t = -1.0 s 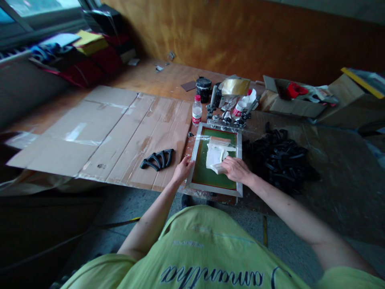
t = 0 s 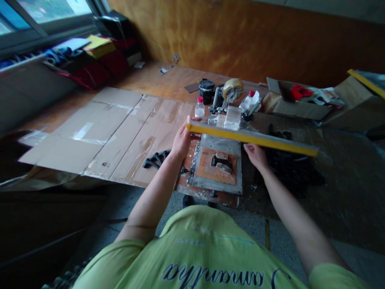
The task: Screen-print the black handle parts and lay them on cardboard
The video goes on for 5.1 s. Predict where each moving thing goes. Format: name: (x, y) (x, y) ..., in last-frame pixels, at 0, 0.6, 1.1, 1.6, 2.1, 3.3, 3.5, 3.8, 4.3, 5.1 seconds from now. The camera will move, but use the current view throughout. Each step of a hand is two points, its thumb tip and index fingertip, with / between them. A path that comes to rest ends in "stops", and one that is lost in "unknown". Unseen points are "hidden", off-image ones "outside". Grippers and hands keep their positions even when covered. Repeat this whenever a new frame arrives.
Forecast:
screen printing frame with green mesh: (241, 135) (257, 109) stops
bunch of black handle parts: (156, 160) (156, 160) (156, 160) (160, 160) (158, 161) (145, 106) (150, 101) (155, 97) (157, 100) (157, 100)
black handle part: (221, 161) (202, 160) (139, 172) (141, 168) (143, 169) hidden hidden hidden hidden hidden
black handle part: hidden hidden hidden (279, 152) (214, 161) (211, 159) (212, 159) (213, 159) (212, 158) (216, 159)
left hand: (190, 118)/(201, 122) (211, 162)/(211, 170) (148, 167)/(157, 174) (160, 165)/(153, 164) (173, 161)/(165, 161) (158, 115)/(155, 114) (161, 109)/(158, 108) (164, 105)/(161, 104) (162, 112)/(158, 105) (180, 133)/(177, 129)

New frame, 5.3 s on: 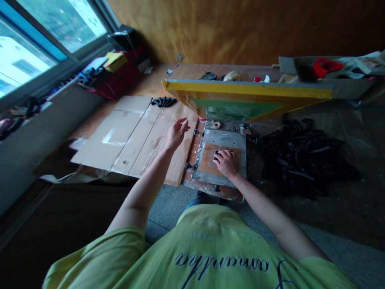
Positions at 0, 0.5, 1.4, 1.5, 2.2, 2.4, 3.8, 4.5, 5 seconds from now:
screen printing frame with green mesh: (241, 101) (223, 145) (219, 155) (219, 154) (235, 125) (244, 99) (244, 99) (246, 99) (230, 146)
ink squeegee: (225, 100) (225, 100) (218, 153) (216, 149) (224, 107) stops
black handle part: (217, 156) hidden hidden hidden (219, 155) (217, 155) (158, 154) stops
black handle part: hidden hidden hidden hidden hidden hidden (283, 154) (218, 155) hidden
left hand: (186, 122)/(187, 120) (185, 126)/(194, 130) (199, 156)/(198, 150) (199, 156)/(198, 150) (183, 112)/(195, 118) (187, 114)/(197, 118) (175, 133)/(173, 138) (184, 97)/(193, 108) (186, 123)/(196, 131)

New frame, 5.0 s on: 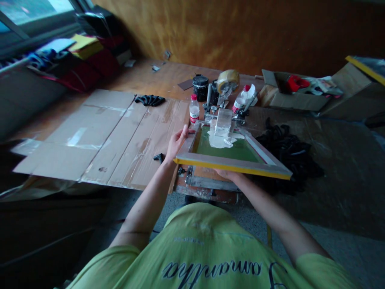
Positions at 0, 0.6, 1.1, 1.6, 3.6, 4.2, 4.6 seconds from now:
screen printing frame with green mesh: (227, 150) (217, 160) (216, 159) (216, 159) (245, 104) (217, 160) (216, 159)
ink squeegee: (223, 124) (223, 124) (217, 160) (218, 162) hidden (221, 138) (218, 164)
left hand: (187, 127)/(195, 135) (194, 155)/(193, 149) (194, 161)/(191, 152) (195, 160)/(191, 151) (169, 121)/(175, 121) (194, 161)/(190, 152) (194, 164)/(190, 156)

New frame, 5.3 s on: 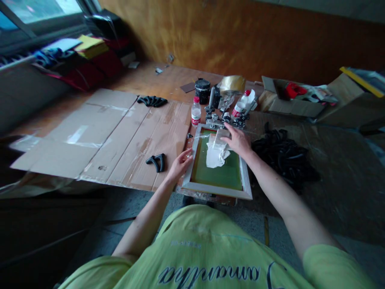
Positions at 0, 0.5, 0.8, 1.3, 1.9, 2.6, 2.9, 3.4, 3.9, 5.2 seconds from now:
screen printing frame with green mesh: (217, 161) (248, 108) (248, 108) (248, 108) (248, 108) (222, 160) (216, 160) (216, 160) hidden (251, 107)
ink squeegee: (221, 138) (221, 138) (221, 138) (221, 138) (221, 138) (221, 138) (219, 146) (217, 157) (222, 138) (222, 138)
black handle part: hidden (216, 160) (201, 164) (178, 165) (149, 165) stops
black handle part: hidden hidden hidden (267, 161) (223, 158) hidden hidden hidden hidden hidden
left hand: (193, 156)/(192, 151) (188, 111)/(197, 111) (208, 162)/(209, 170) unknown
right hand: (224, 137)/(226, 123) (222, 162)/(226, 163) (210, 166)/(211, 168) (267, 165)/(264, 164) (225, 159)/(224, 153) (246, 153)/(242, 153) (220, 150)/(221, 144) (222, 163)/(220, 163) (229, 133)/(232, 121) (250, 172)/(251, 174)

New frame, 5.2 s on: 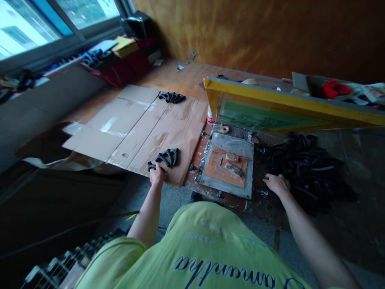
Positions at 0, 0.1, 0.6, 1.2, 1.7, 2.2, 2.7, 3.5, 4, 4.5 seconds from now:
screen printing frame with green mesh: (277, 108) (277, 108) (277, 108) (230, 162) (228, 161) (228, 160) (258, 126) (274, 106) stops
ink squeegee: (237, 139) (237, 139) (237, 139) (237, 139) (228, 166) (228, 150) (249, 109) stops
black handle part: hidden hidden (231, 163) hidden hidden hidden (231, 162) (188, 165) (170, 163) (154, 161)
right hand: (264, 179)/(266, 181) (264, 178)/(267, 179) (239, 167)/(232, 161) (260, 145)/(263, 137) (233, 169)/(230, 170) (229, 158)/(229, 151) (253, 154)/(256, 157) (255, 166)/(254, 167) (274, 173)/(276, 171) (274, 173)/(276, 170)

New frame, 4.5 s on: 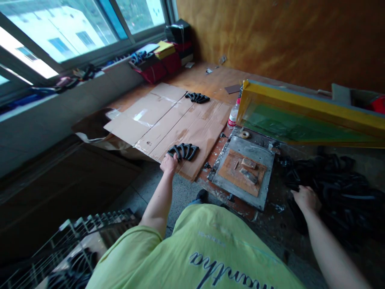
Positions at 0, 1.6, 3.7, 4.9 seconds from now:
screen printing frame with green mesh: (304, 118) (304, 118) (244, 167) (244, 168)
black handle part: (195, 152) (195, 108) (202, 108) (202, 108)
black handle part: (189, 150) (191, 106) (199, 106) (199, 106)
black handle part: (184, 150) (187, 104) (195, 105) (195, 105)
black handle part: (179, 151) (182, 102) (191, 103) (191, 103)
black handle part: (172, 153) (178, 107) (186, 104) (186, 104)
left hand: (177, 154)/(172, 157) (194, 114)/(191, 111) (224, 156)/(223, 149) (225, 154)/(224, 149)
right hand: (294, 190)/(296, 188) (283, 178)/(292, 185) (276, 155)/(284, 148) (265, 142)/(274, 130)

